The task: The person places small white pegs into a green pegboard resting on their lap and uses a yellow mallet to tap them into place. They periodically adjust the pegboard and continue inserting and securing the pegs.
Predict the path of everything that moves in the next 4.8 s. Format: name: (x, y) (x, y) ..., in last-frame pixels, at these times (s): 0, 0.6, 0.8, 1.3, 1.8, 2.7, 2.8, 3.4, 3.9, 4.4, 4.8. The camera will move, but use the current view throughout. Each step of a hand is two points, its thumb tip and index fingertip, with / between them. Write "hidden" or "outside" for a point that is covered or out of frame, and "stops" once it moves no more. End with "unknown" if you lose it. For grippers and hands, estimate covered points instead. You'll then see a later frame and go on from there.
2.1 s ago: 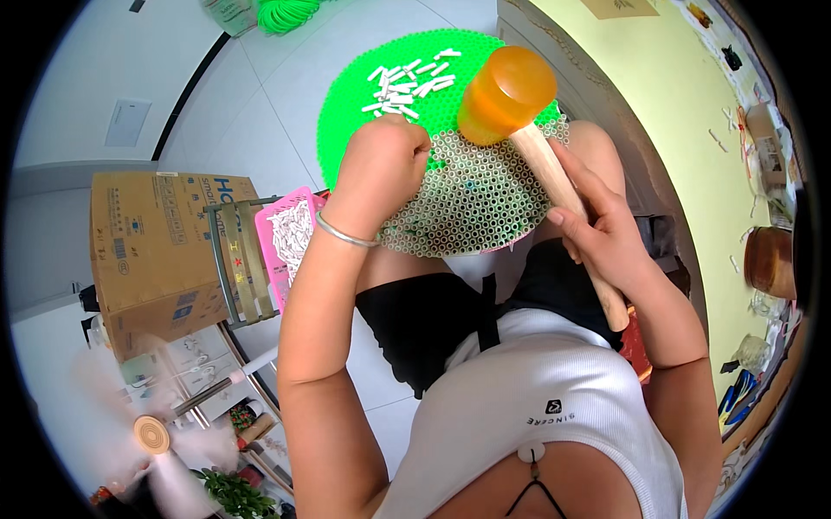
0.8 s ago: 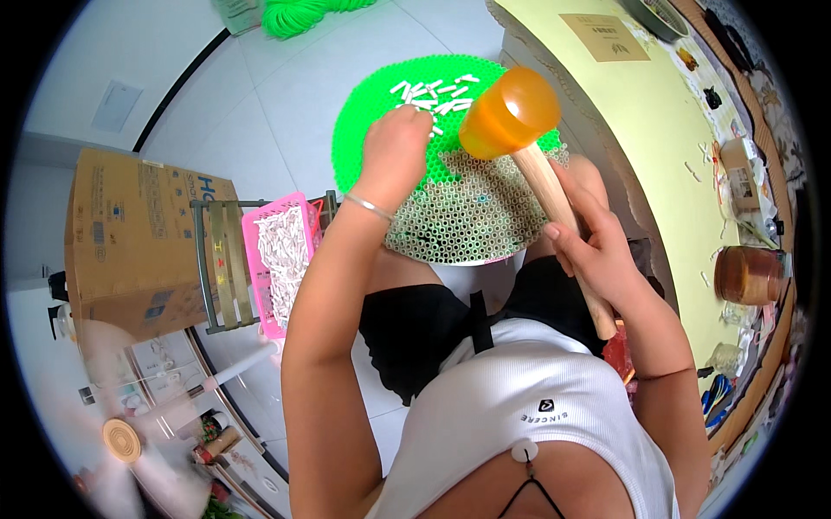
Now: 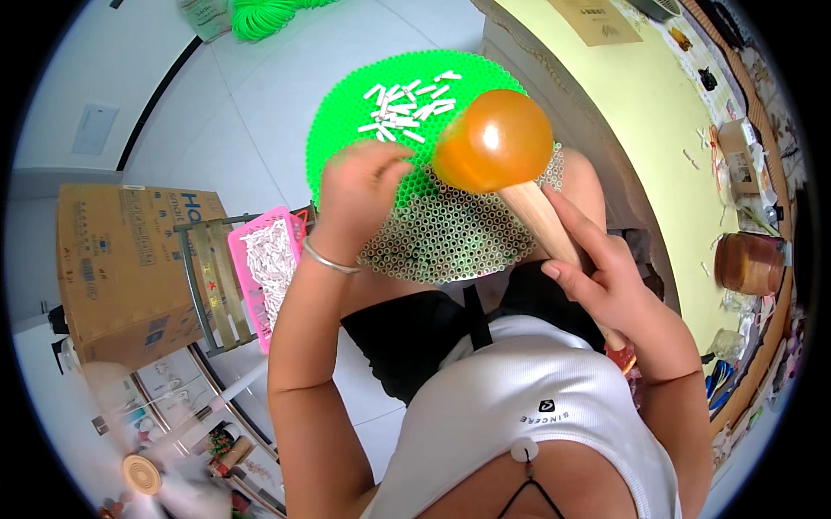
yellow mallet with wooden handle: (515, 182) (502, 172) (528, 166) (509, 160) (445, 163) (518, 156) (518, 158) (481, 148) (518, 157) (519, 168) (481, 161)
left hand: (409, 174)/(413, 162) (405, 138)/(418, 127) (405, 138)/(412, 133) (411, 168)/(412, 158) (382, 148)/(383, 135) (411, 174)/(410, 171) (409, 171)/(411, 167) (355, 166)/(352, 153) (384, 173)/(386, 156) (417, 181)/(416, 175) (370, 160)/(368, 143)
right hand: (549, 269)/(547, 190) (541, 245)/(535, 177) (553, 248)/(552, 185) (538, 244)/(536, 179) (500, 234)/(484, 168) (544, 241)/(544, 178) (543, 243)/(543, 179) (520, 248)/(519, 165) (541, 244)/(541, 179) (542, 253)/(543, 189) (521, 259)/(524, 166)

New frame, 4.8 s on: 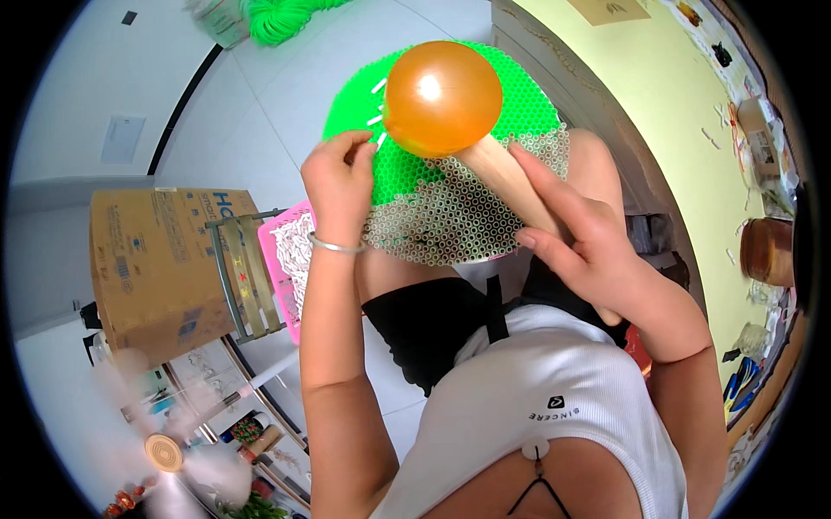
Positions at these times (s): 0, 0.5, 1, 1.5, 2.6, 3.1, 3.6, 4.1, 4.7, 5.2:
yellow mallet with wooden handle: (474, 145) (526, 145) (519, 166) (472, 168) (481, 180) (533, 148) (506, 159) (507, 147) (521, 157) (442, 164)
small white peg: (380, 139) (422, 173) (436, 171) hidden hidden hidden hidden hidden hidden hidden
small white peg: (415, 133) (415, 133) (415, 133) hidden hidden (415, 163) hidden hidden hidden hidden
left hand: (381, 153)/(378, 137) (419, 174)/(415, 167) (436, 173)/(432, 168) (410, 135)/(413, 124) (400, 128)/(400, 117) (407, 166)/(405, 157) (399, 149)/(392, 144) (383, 141)/(382, 133) (418, 167)/(418, 162) (374, 120)/(380, 108)
right hand: (521, 240)/(516, 147) (554, 233)/(552, 165) (551, 248)/(550, 179) (528, 239)/(512, 171) (525, 250)/(515, 173) (557, 240)/(557, 182) (543, 249)/(541, 176) (542, 231)/(538, 158) (551, 244)/(550, 176) (502, 230)/(483, 158)

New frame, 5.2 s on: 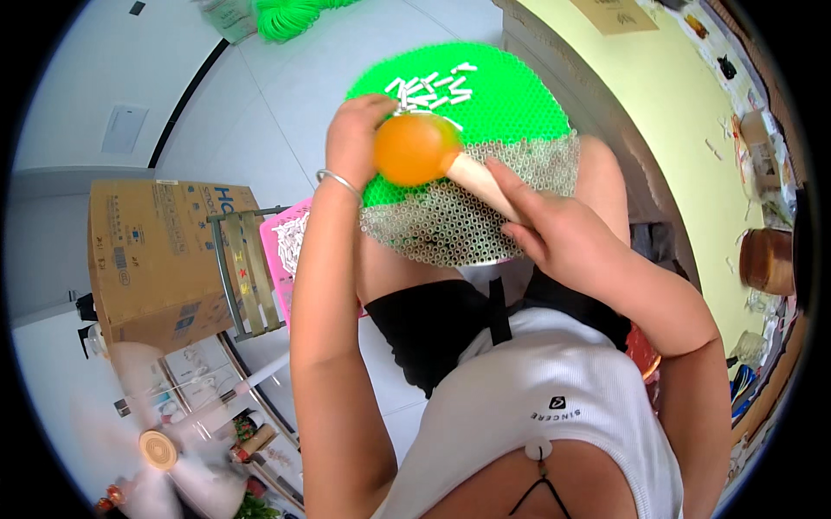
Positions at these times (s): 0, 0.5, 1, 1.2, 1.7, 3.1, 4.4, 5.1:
yellow mallet with wooden handle: (454, 163) (542, 147) (528, 161) (514, 158) (530, 160) (502, 202) stops
left hand: (387, 117)/(394, 105) (431, 169)/(429, 160) (437, 168)/(432, 164) (424, 167)/(421, 152) (417, 120)/(416, 110) (378, 130)/(373, 123) (400, 124)/(396, 120) (410, 113)/(409, 107)
right hand: (513, 231)/(498, 159) (566, 233)/(568, 169) (556, 248)/(557, 184) (548, 249)/(548, 174) (560, 241)/(558, 174) (438, 111)/(427, 100) (436, 113)/(436, 111) (443, 114)/(432, 114)

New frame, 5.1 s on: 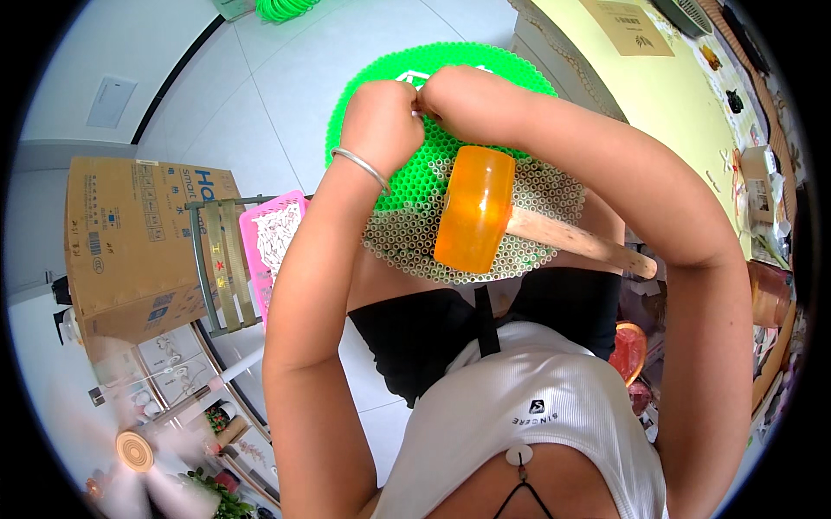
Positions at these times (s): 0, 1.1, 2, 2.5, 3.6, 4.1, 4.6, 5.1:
left hand: (414, 113)/(413, 106) (381, 122)/(381, 121) (395, 120)/(395, 115) (401, 121)/(399, 120) (381, 128)/(378, 119) (385, 122)/(386, 114) (391, 126)/(392, 116) (426, 93)/(420, 89)
right hand: (450, 117)/(438, 116) (456, 127)/(454, 120) (464, 134)/(463, 119) (459, 105)/(454, 100) (481, 104)/(482, 95) (480, 105)/(480, 100) (470, 114)/(461, 110) (466, 115)/(457, 99)

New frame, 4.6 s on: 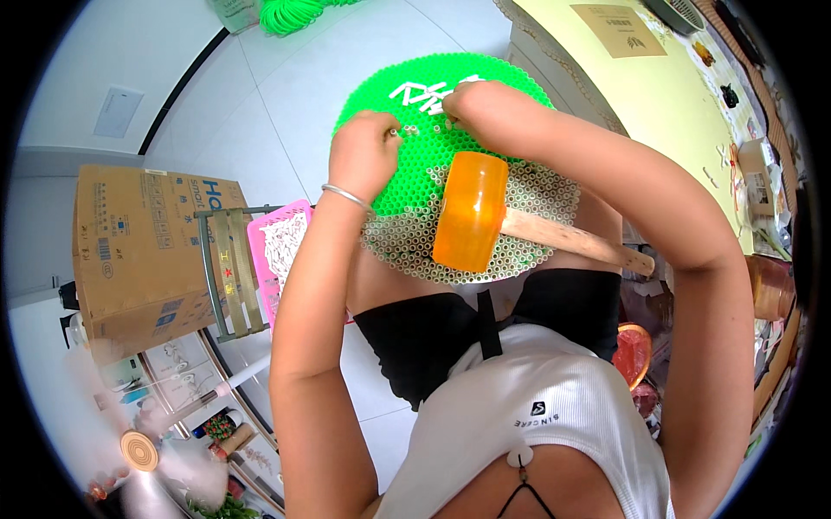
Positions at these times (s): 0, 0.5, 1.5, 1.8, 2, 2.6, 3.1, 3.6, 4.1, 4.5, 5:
small white peg: hidden hidden hidden hidden hidden hidden hidden (424, 114) (372, 133) (375, 151) (409, 141)
left hand: (392, 136)/(393, 126) (425, 103)/(419, 100) (380, 137)/(376, 131) (385, 135)/(383, 130) (386, 135)/(385, 124) (440, 143)/(447, 134) (435, 119)/(441, 110) (419, 116)/(418, 106) (368, 137)/(365, 130) (373, 153)/(368, 149) (408, 146)/(403, 140)
right hand: (467, 123)/(458, 119) (463, 124)/(454, 109) (488, 104)/(487, 99) (482, 115)/(479, 106) (471, 120)/(467, 114) (468, 121)/(466, 115) (465, 127)/(466, 118) (462, 130)/(465, 122) (462, 129)/(463, 118) (486, 127)/(481, 120) (482, 110)/(480, 100)

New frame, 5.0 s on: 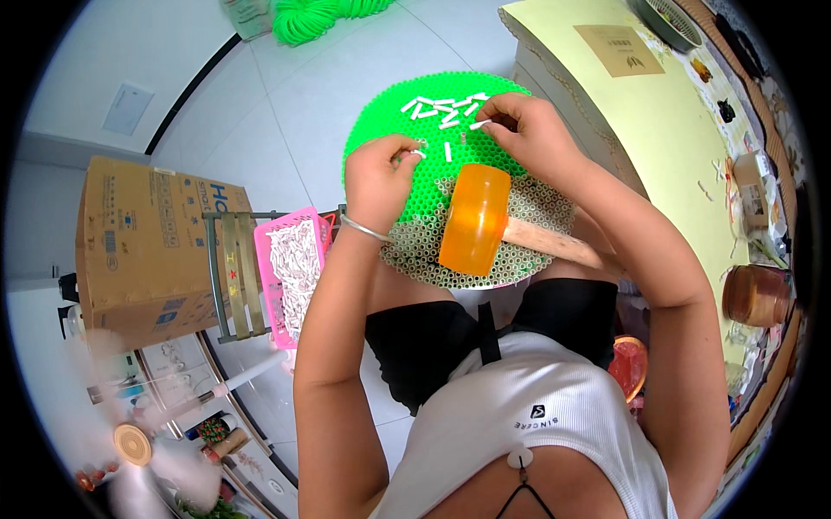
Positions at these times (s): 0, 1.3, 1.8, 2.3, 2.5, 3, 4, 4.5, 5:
yellow mallet with wooden handle: (505, 230) (505, 230) (505, 230) (500, 230) (499, 222) (505, 101) (470, 126) (538, 159) (469, 153)
small white peg: (480, 125) (488, 147) (371, 154) (373, 153) (368, 165) (373, 173) (391, 177) hidden hidden
left hand: (416, 158)/(411, 151) (402, 164)/(400, 157) (370, 164)/(369, 143) (371, 164)/(371, 142) (369, 172)/(368, 158) (376, 182)/(374, 167) (382, 180)/(385, 176) (423, 183)/(425, 177) (396, 131)/(395, 120)
right hand: (487, 126)/(485, 116) (499, 146)/(496, 144) (499, 171)/(502, 154) (561, 258)/(540, 208) (558, 263)/(542, 210) (532, 175)/(531, 107) (499, 193)/(495, 139) (557, 236)/(555, 180) (508, 220)/(503, 145)

